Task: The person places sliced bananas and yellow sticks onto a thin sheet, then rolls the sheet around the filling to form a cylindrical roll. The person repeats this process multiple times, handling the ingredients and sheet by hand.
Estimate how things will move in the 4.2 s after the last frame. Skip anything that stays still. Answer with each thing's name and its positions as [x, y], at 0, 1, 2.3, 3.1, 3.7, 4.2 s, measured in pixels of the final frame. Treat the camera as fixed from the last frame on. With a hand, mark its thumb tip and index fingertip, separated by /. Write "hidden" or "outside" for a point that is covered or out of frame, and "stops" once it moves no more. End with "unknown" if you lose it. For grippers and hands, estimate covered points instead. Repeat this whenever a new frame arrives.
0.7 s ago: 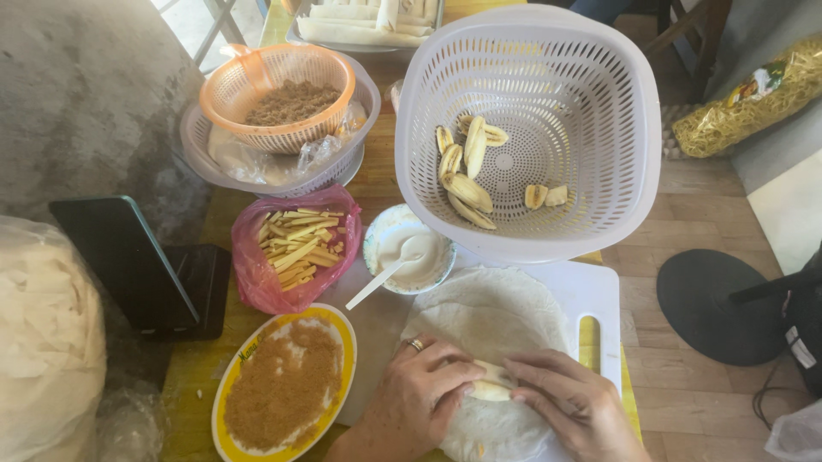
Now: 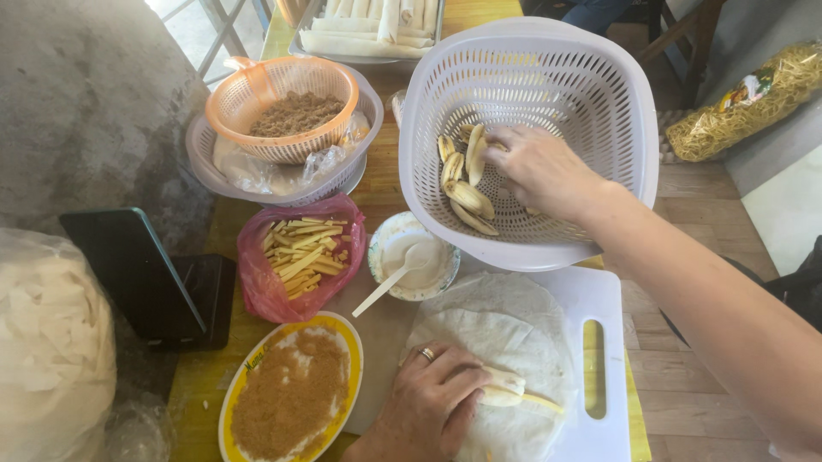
peeled banana slice: [475, 154] [496, 167] [544, 378] [548, 406] [548, 393] [542, 391]
left hand: [475, 395]/[486, 377] [488, 395]/[485, 361] [507, 414]/[516, 367] [536, 420]/[531, 377] [543, 407]/[537, 385] [545, 402]/[540, 382]
right hand: [506, 187]/[480, 156] [503, 172]/[491, 159] [546, 405]/[548, 360] [555, 429]/[561, 390] [559, 419]/[564, 384] [555, 423]/[562, 390]

